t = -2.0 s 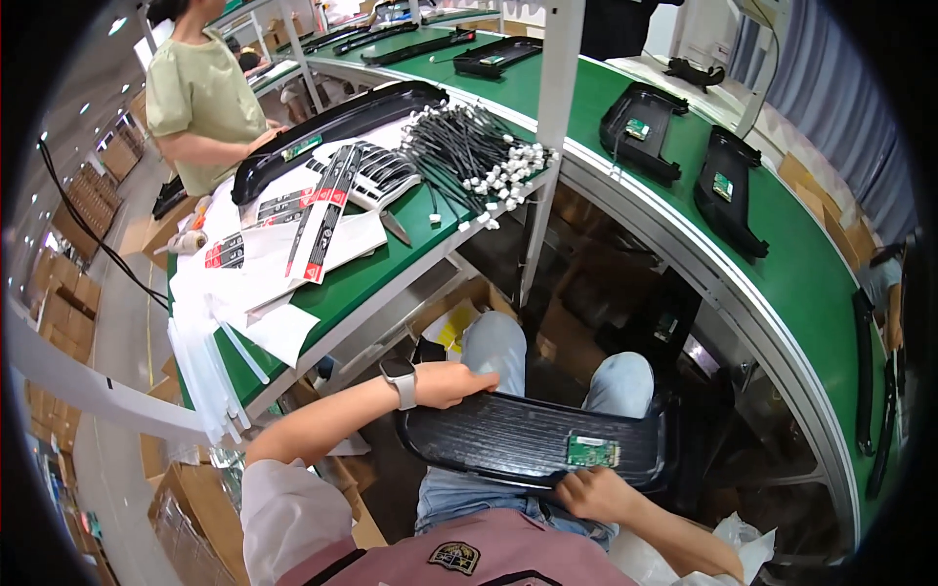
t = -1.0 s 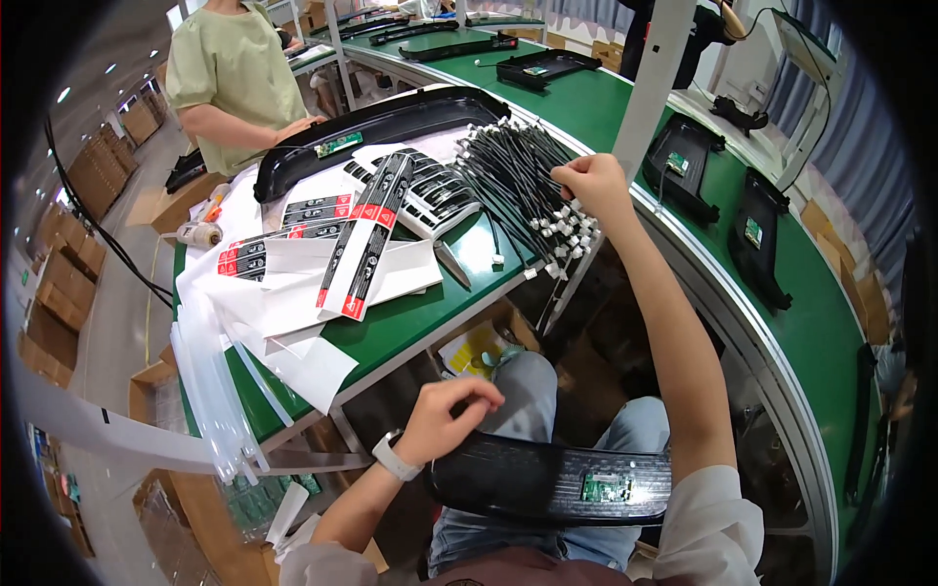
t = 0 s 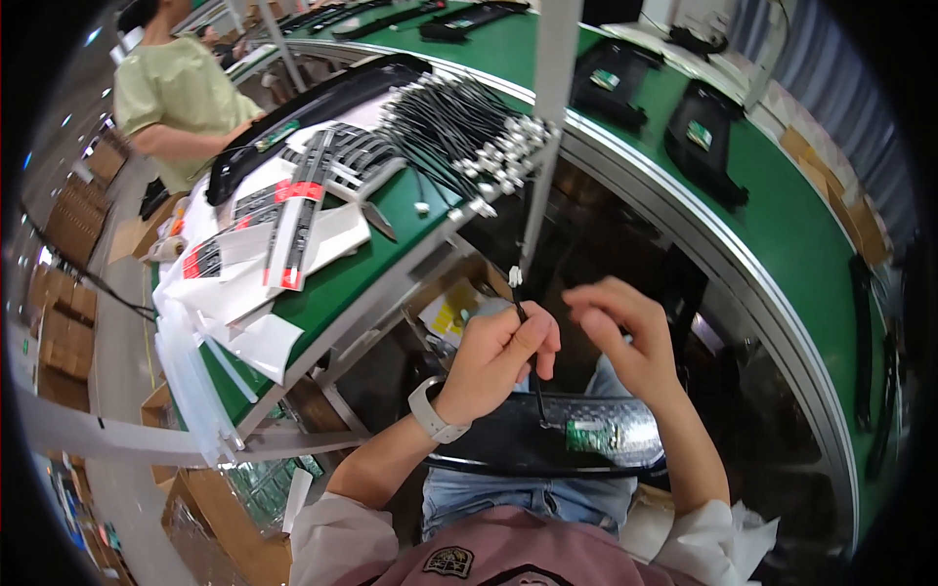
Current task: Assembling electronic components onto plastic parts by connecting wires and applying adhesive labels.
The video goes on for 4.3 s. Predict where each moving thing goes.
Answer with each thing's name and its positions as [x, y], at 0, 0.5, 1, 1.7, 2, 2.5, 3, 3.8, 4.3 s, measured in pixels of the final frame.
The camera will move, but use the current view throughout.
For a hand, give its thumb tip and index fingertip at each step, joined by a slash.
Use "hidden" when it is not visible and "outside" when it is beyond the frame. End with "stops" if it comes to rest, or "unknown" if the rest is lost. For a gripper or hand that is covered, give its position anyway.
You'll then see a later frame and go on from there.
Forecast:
black plastic panel with circuit board: [545, 437] [551, 432] [534, 448] [536, 449] [535, 450] [535, 438] [563, 425] [571, 438] [563, 448]
black plastic panel with circuit board: [703, 138] [703, 138] [703, 138] [703, 138] [703, 138] [703, 138] [703, 138] [703, 138] [635, 75]
black cable with white connectors: [531, 352] [673, 376] [689, 450] [687, 439] [683, 438] [688, 443] [692, 453] hidden hidden
left hand: [543, 314]/[550, 343] [546, 394]/[544, 375] [510, 399]/[504, 392] [510, 397]/[501, 394] [507, 399]/[499, 396] [507, 394]/[500, 392] [551, 415]/[560, 396] [465, 425]/[477, 410] [469, 479]/[482, 456]
right hand: [575, 326]/[569, 304] [679, 371]/[677, 386] [625, 451]/[624, 452] [626, 450]/[621, 450] [624, 453]/[618, 452] [625, 449]/[623, 450] [581, 425]/[598, 415] [595, 564]/[577, 554] [616, 114]/[627, 91]

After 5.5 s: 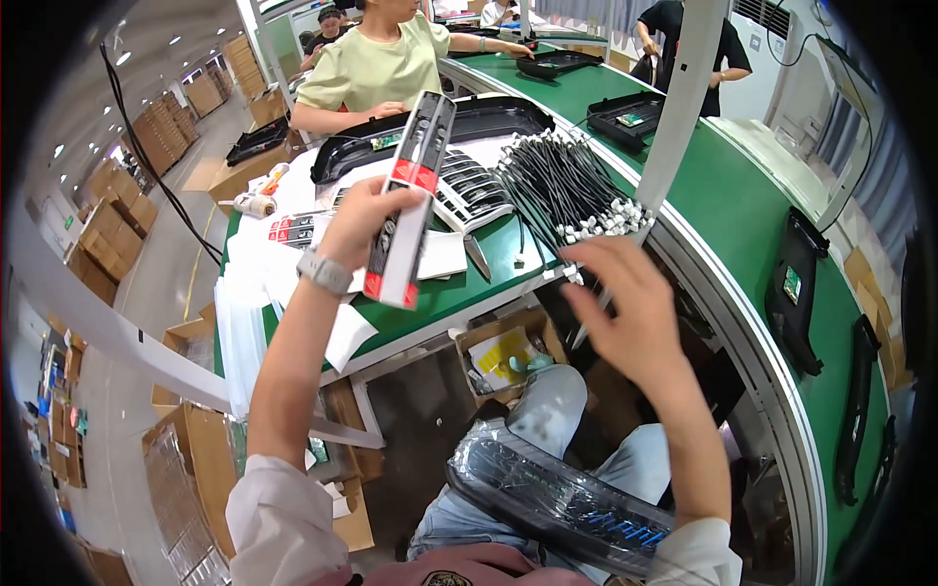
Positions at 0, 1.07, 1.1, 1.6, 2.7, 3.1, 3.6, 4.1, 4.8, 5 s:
black plastic panel with circuit board: [564, 502] [564, 502] [564, 502] [564, 502] [577, 510] [584, 470] [555, 470] [536, 475] stops
sheet of red and black warning labels: [409, 198] [488, 284] [489, 283] [387, 230] [403, 230] [403, 230] hidden hidden hidden hidden
red and black warning label: hidden [480, 347] [481, 346] [596, 346] [607, 491] [582, 439] [532, 471] [510, 479] stops
left hand: [423, 203]/[423, 199] [491, 284]/[496, 265] [492, 282]/[497, 264] [396, 220]/[375, 187] [466, 513]/[505, 487] [517, 488]/[532, 434] [490, 458]/[478, 454] [473, 460]/[456, 460] [475, 463]/[460, 464] [473, 466]/[462, 466]
right hand: [577, 289]/[577, 254] [513, 315]/[520, 296] [514, 314]/[522, 296] [632, 396]/[641, 378] [596, 566]/[629, 509] [626, 492]/[634, 481] [574, 488]/[580, 489] [552, 490]/[561, 493] stops

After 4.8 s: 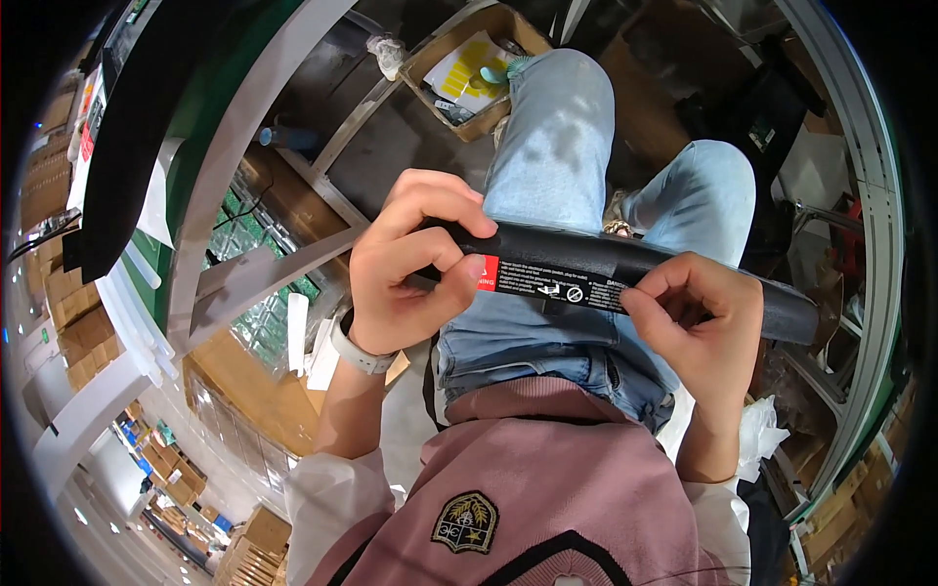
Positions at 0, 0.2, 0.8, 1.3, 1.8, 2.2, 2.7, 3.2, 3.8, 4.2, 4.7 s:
black plastic panel with circuit board: [586, 271] [588, 272] [595, 268] [597, 273] [612, 271] [678, 279] [667, 251] [625, 206] outside hidden hidden
red and black warning label: [545, 283] [547, 283] [545, 282] [545, 286] [536, 282] [507, 276] [527, 233] [452, 186] hidden hidden hidden
left hand: [476, 264]/[450, 277] [475, 269]/[455, 279] [472, 259]/[445, 277] [474, 263]/[437, 279] [467, 264]/[409, 275] [468, 239]/[416, 240] [462, 236]/[487, 186] [397, 211]/[393, 187] [521, 40]/[544, 12] unknown
right hand: [630, 295]/[644, 299] [630, 294]/[645, 298] [626, 295]/[641, 297] [621, 296]/[642, 302] [619, 295]/[639, 295] [544, 319]/[521, 251] unknown

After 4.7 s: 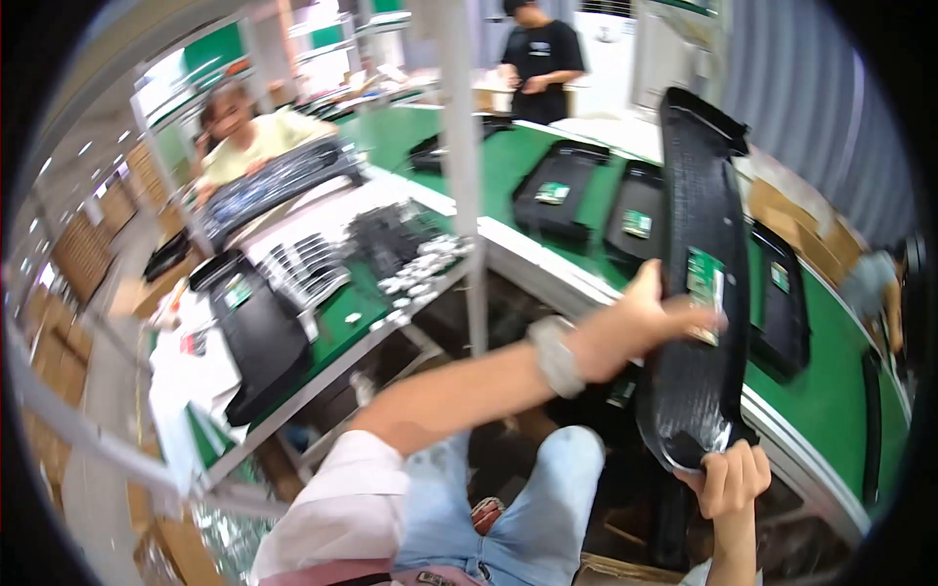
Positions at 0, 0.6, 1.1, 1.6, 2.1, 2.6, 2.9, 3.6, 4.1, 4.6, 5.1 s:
black plastic panel with circuit board: [699, 286] [475, 517] [475, 522] [489, 523] [498, 523] [498, 523] [498, 523] [498, 523] [504, 519] [486, 529] [483, 524]
black cable with white connectors: [528, 240] [517, 218] [517, 218] [517, 218] hidden hidden hidden hidden hidden hidden hidden
black cable with white connectors: hidden hidden hidden [386, 227] [368, 191] [368, 374] [372, 388] [443, 468] [407, 496] [340, 483] [335, 482]
left hand: [681, 293]/[678, 255] [419, 489]/[460, 472] [433, 489]/[444, 473] [438, 489]/[446, 476] [408, 445]/[415, 430] [305, 352]/[334, 341] [336, 375]/[362, 375] [427, 478]/[432, 458] [399, 502]/[400, 496] [404, 507]/[402, 507] [409, 514]/[416, 506]
right hand: [677, 465]/[713, 465] [455, 435]/[445, 418] [390, 280]/[392, 280] [386, 229]/[397, 238] [398, 227]/[398, 243] [453, 424]/[448, 426] [454, 469]/[457, 457] [440, 470]/[453, 473] [447, 508]/[454, 506] [468, 520]/[476, 502] [464, 522]/[471, 503]

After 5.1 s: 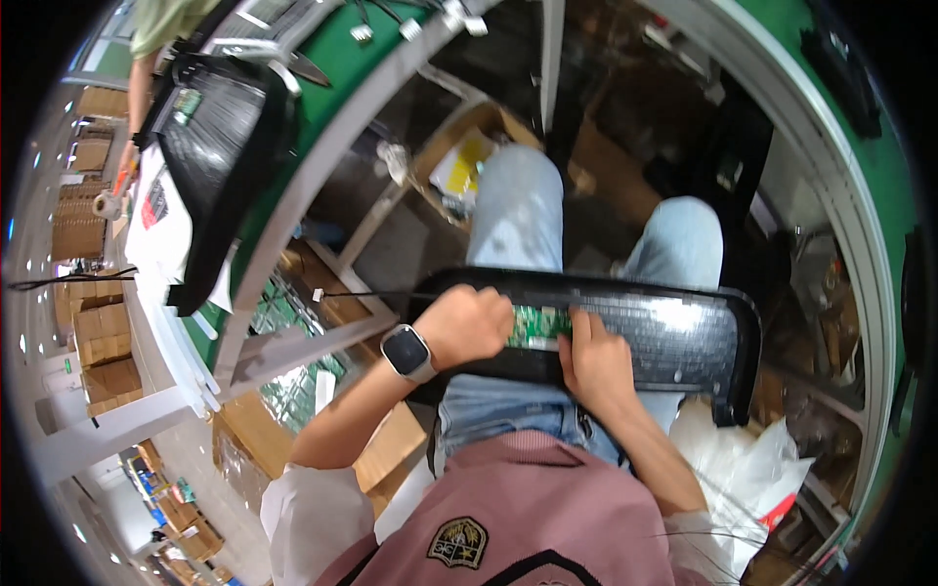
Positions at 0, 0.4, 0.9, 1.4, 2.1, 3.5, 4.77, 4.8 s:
black plastic panel with circuit board: [583, 331] [598, 332] [506, 366] stops
black plastic panel with circuit board: [223, 154] [223, 154] [223, 154] [204, 124] [223, 105] [244, 123] stops
black cable with white connectors: [388, 294] [425, 276] [410, 291] stops
red and black warning label: hidden hidden hidden hidden hidden [223, 329] [243, 331] [244, 335]
left hand: [496, 327]/[504, 315] [513, 322]/[526, 310] [134, 256]/[130, 239] [220, 205]/[212, 199] [173, 255]/[171, 253] [174, 249]/[210, 222] [175, 235]/[214, 215] [176, 236]/[214, 216]
right hand: [568, 336]/[578, 308] [570, 335]/[584, 306] [408, 205]/[405, 194] [252, 255]/[197, 235] [303, 189]/[270, 165] [229, 242]/[185, 229] [239, 242]/[205, 236] [239, 243]/[204, 235]

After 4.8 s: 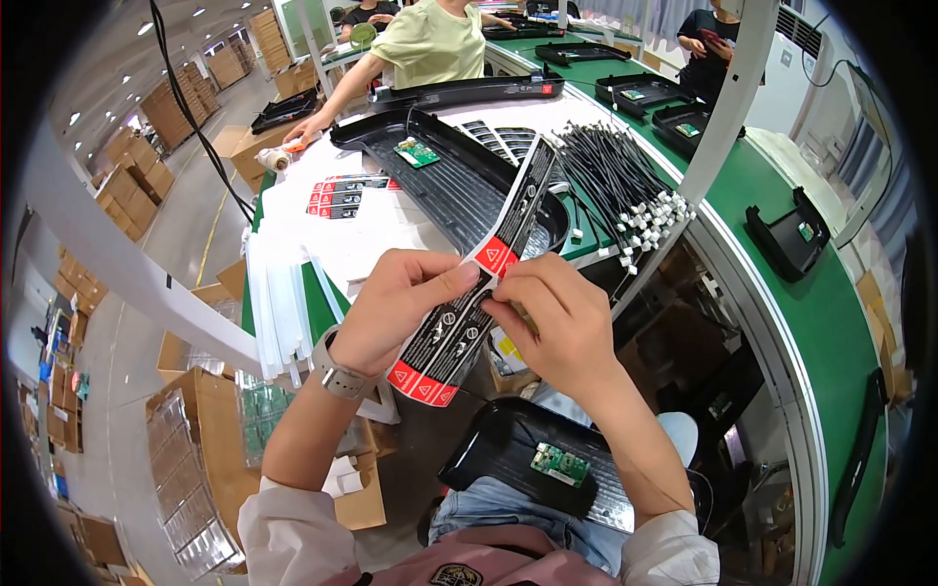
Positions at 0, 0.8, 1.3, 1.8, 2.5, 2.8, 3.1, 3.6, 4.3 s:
black plastic panel with circuit board: [554, 466] [554, 466] [561, 471] [616, 450] [613, 446] [606, 453] [589, 458] [585, 464] [581, 463]
black cable with white connectors: [491, 403] [491, 403] [491, 403] [430, 396] hidden hidden hidden hidden hidden
sheet of red and black warning labels: [484, 271] [388, 211] [373, 208] stops
red and black warning label: [465, 355] [511, 335] [658, 392] [694, 415] [620, 452] [581, 422] [565, 434] [559, 438] [557, 437]
left hand: [469, 266]/[488, 276] [378, 187]/[380, 207] [359, 184]/[354, 179] [574, 426]/[572, 396] [558, 390]/[568, 392] [545, 394]/[546, 406] [538, 411]/[522, 411] [532, 417]/[516, 415] [530, 419]/[515, 417]
right hand: [497, 304]/[508, 289] [562, 348]/[576, 341] [649, 475]/[669, 423] [697, 479]/[706, 451] [663, 459]/[677, 446] [622, 445]/[626, 446] [603, 448]/[608, 451] [596, 453]/[604, 455] [592, 449]/[603, 454]

